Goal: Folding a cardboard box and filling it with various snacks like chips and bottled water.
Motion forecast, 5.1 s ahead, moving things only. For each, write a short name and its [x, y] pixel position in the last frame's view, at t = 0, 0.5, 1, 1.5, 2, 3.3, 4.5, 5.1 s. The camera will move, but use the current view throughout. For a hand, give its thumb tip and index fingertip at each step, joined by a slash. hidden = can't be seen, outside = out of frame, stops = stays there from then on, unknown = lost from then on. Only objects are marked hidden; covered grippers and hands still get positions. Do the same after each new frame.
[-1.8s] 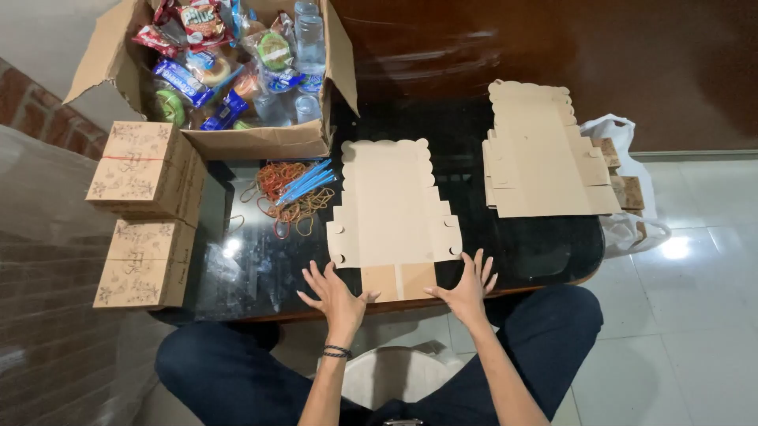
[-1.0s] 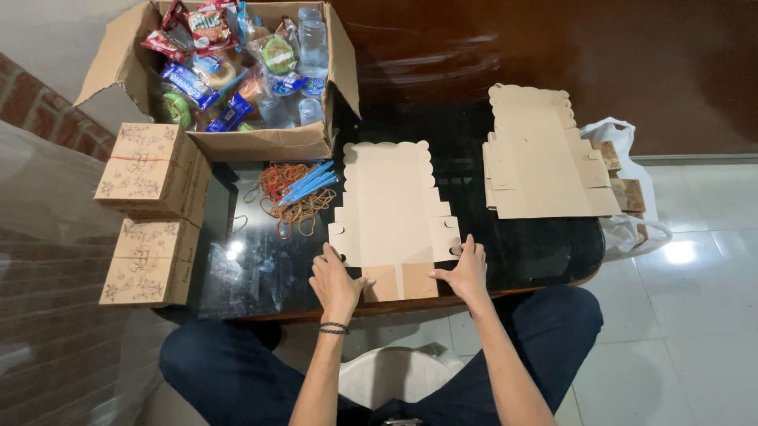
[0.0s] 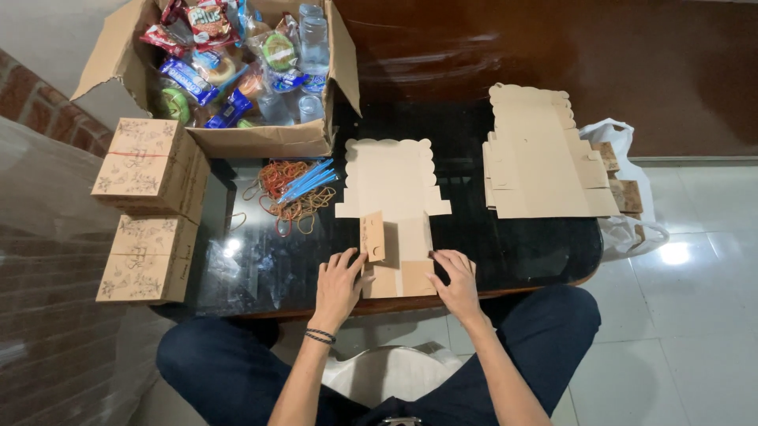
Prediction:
scalloped brown cardboard box blank: [393, 218] [393, 217] [393, 217] [393, 216] [393, 234] [394, 238] [394, 236] [392, 243]
left hand: [371, 278]/[366, 256] [368, 278]/[365, 258] [366, 278]/[363, 222] [373, 277]/[365, 245] [371, 292]/[364, 278] [369, 267]/[351, 235] [366, 266]/[361, 210] [363, 270]/[360, 244]
right hand: [426, 274]/[432, 257] [424, 273]/[427, 261] [421, 279]/[420, 226] [422, 272]/[423, 244] [426, 280]/[426, 280] [424, 261]/[432, 239] [421, 266]/[424, 213] [422, 268]/[425, 243]

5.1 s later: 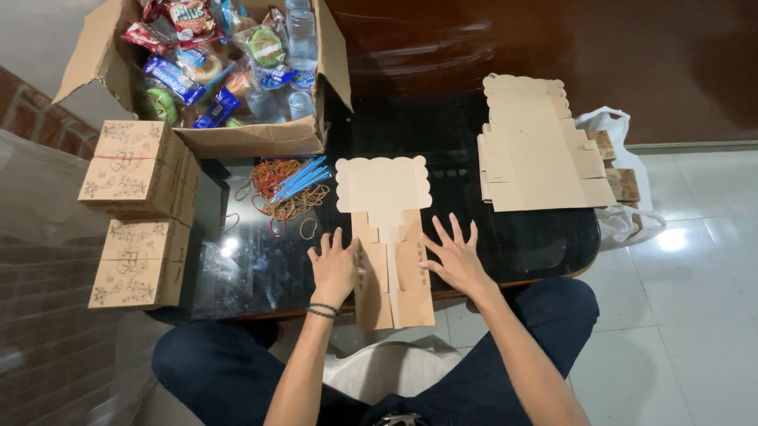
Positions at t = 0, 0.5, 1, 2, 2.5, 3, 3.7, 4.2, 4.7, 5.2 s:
scalloped brown cardboard box blank: [387, 240] [389, 267] [387, 259] [387, 252] [385, 249] [385, 249] [385, 250] [385, 247] [387, 247] [388, 236]
left hand: [359, 268]/[355, 242] [359, 270]/[357, 270] [357, 260]/[334, 230] [360, 252]/[352, 217] [355, 225]/[351, 186] [359, 247]/[352, 201] [358, 243]/[348, 224] [331, 334]/[345, 301] [336, 326]/[354, 304] [347, 312]/[355, 286]
right hand: [418, 264]/[421, 240] [423, 269]/[423, 266] [412, 250]/[438, 224] [410, 247]/[415, 215] [410, 251]/[414, 189] [409, 251]/[413, 202] [410, 241]/[412, 224] [432, 322]/[438, 280] [427, 327]/[418, 303] [425, 324]/[417, 288]

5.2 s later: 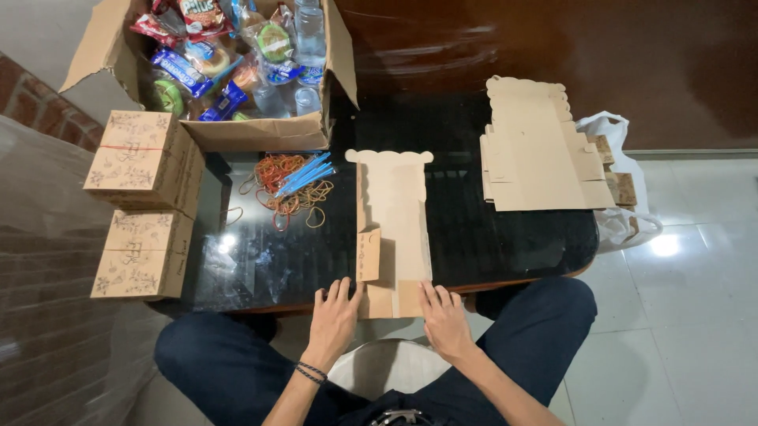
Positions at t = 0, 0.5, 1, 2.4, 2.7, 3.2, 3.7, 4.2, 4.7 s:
left hand: [350, 307]/[359, 282] [365, 314]/[358, 278] [367, 316]/[352, 278] [368, 268]/[360, 282] [369, 265]/[358, 255] [368, 265]/[360, 252] [362, 265]/[364, 257] [359, 268]/[364, 260] [382, 280]/[381, 256]
right hand: [426, 321]/[419, 285] [424, 309]/[420, 277] [423, 307]/[419, 276] [417, 262]/[426, 276] [418, 259]/[429, 245] [413, 263]/[404, 254] [368, 314]/[370, 270] [399, 287]/[421, 253] [401, 275]/[420, 251]

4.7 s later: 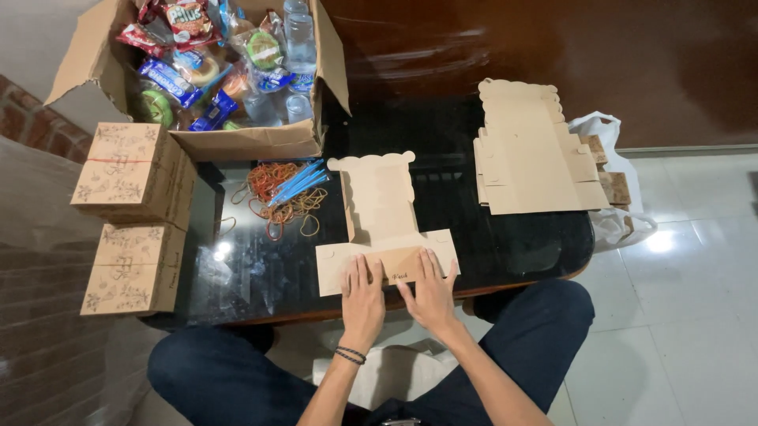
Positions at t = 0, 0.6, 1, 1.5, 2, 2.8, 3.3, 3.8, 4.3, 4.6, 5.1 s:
scalloped brown cardboard box blank: [383, 228] [384, 217] [386, 216] [386, 212] [392, 228] [389, 267] [390, 268] [391, 274] [391, 258] [390, 259] [388, 278]
left hand: [378, 287]/[376, 263] [398, 278]/[377, 256] [398, 276]/[376, 256] [396, 274]/[376, 255] [382, 253]/[342, 227] [384, 263]/[371, 240] [342, 274]/[332, 255] [378, 264]/[368, 246] [375, 267]/[367, 252] [393, 265]/[369, 252] [396, 272]/[374, 255]
right hand: [397, 281]/[416, 257] [412, 217]/[424, 196] [423, 210]/[421, 194] [413, 200]/[413, 192] [434, 220]/[432, 225] [419, 258]/[410, 255] [418, 272]/[414, 260] [419, 284]/[412, 263] [431, 276]/[416, 255] [433, 279]/[417, 261] [452, 279]/[425, 264]

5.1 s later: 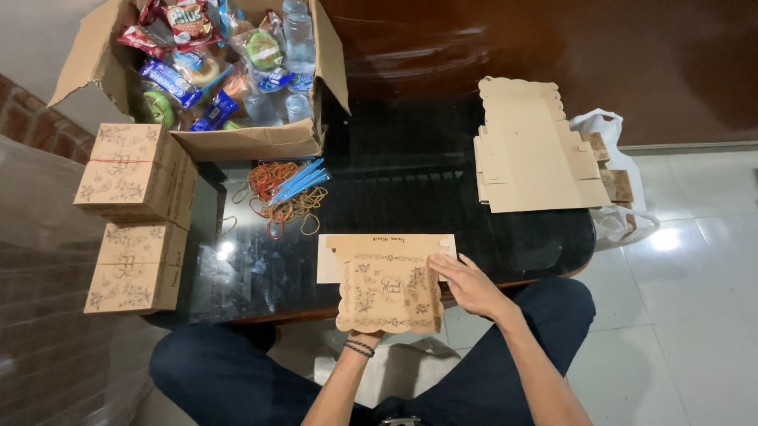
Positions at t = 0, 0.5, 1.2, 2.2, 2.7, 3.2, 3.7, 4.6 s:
scalloped brown cardboard box blank: [388, 277] [386, 273] [385, 271] [384, 273] [385, 242] [380, 239] [383, 243] [385, 245]
left hand: [396, 271]/[374, 254] [351, 290]/[331, 272] [339, 308]/[321, 286] [401, 293]/[381, 264] [395, 303]/[378, 271] [394, 303]/[377, 271] [397, 302]/[378, 269] [393, 312]/[374, 264]
right hand: [452, 278]/[425, 262] [404, 255]/[425, 235] [366, 248]/[377, 228] [418, 316]/[391, 287] [423, 204]/[414, 203] [410, 199]/[402, 195] [409, 240]/[400, 232] [395, 270]/[397, 249]

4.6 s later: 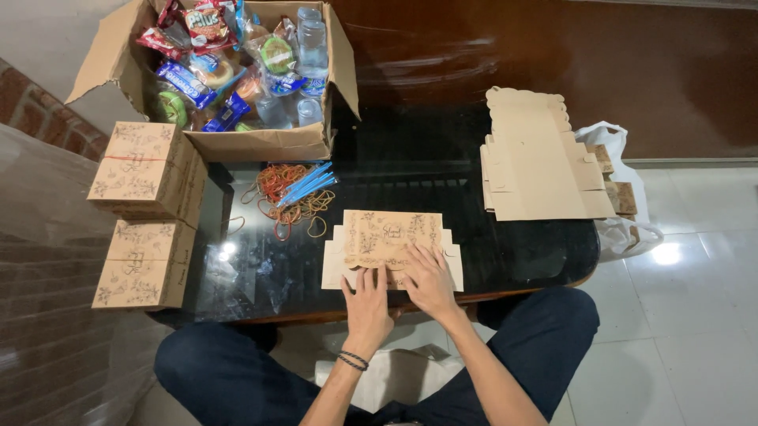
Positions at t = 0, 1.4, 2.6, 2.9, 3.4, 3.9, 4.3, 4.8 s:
scalloped brown cardboard box blank: [392, 248] [390, 249] [396, 249] [396, 227] [397, 228] [392, 231] stops
left hand: [399, 315]/[382, 267] [396, 306]/[379, 265] [396, 261]/[384, 233] [382, 211]/[371, 182] [384, 221]/[373, 195] [419, 292]/[410, 271] [397, 311]/[393, 296] [356, 285]/[357, 285]
right hand: [402, 273]/[404, 253] [385, 237]/[401, 208] [435, 279]/[444, 256] [438, 276]/[444, 255] [438, 276]/[445, 254] [439, 277]/[455, 249] [440, 288]/[443, 272] [440, 279]/[442, 271]

